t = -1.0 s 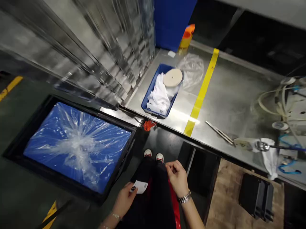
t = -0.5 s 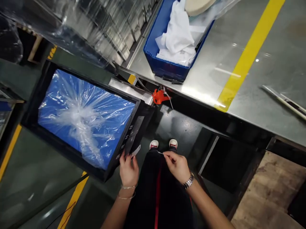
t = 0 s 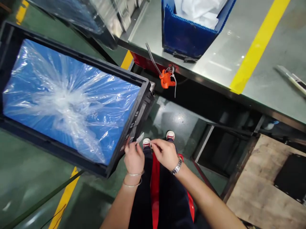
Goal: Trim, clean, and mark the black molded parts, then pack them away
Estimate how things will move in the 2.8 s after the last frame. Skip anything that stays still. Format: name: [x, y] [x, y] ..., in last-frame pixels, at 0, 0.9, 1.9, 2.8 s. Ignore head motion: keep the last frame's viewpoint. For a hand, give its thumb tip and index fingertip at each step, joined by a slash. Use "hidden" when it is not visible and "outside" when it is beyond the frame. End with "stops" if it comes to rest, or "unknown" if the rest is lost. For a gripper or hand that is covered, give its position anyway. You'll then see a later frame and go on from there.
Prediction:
white label backing sheet: [140, 137] [149, 159] [153, 159] [156, 151]
small white sticker: [150, 144] [131, 142] hidden hidden
left hand: [138, 144]/[137, 142] [146, 165]/[148, 161] [149, 165]/[151, 163] [153, 151]/[154, 151]
right hand: [154, 143]/[150, 143] [136, 142]/[136, 141] [134, 140]/[134, 141] [159, 146]/[157, 146]

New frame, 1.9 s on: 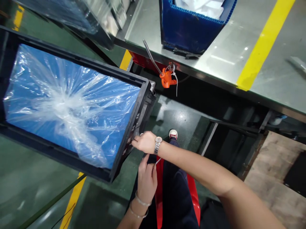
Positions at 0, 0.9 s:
white label backing sheet: [157, 162] [160, 153]
left hand: [154, 168]/[156, 166] [157, 154]/[157, 153]
right hand: [137, 143]/[137, 144] [163, 148]/[160, 149]

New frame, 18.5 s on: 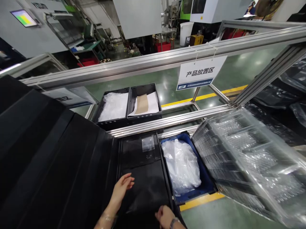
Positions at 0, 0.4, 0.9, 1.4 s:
empty black plastic crate: [142, 184] [141, 173] [137, 163] [152, 173]
left hand: [131, 178]/[130, 175] [131, 159]/[132, 160] [127, 147]/[125, 147] [127, 179]/[126, 183]
right hand: [157, 206]/[161, 214] [163, 173]/[166, 172] [163, 180]/[164, 178] [183, 186]/[182, 185]

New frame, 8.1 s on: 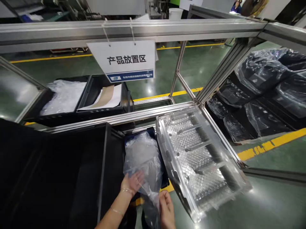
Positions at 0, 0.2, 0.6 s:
clear plastic bag: [143, 169] [142, 174] outside
right hand: [161, 193]/[159, 200] [157, 206]/[155, 212] outside

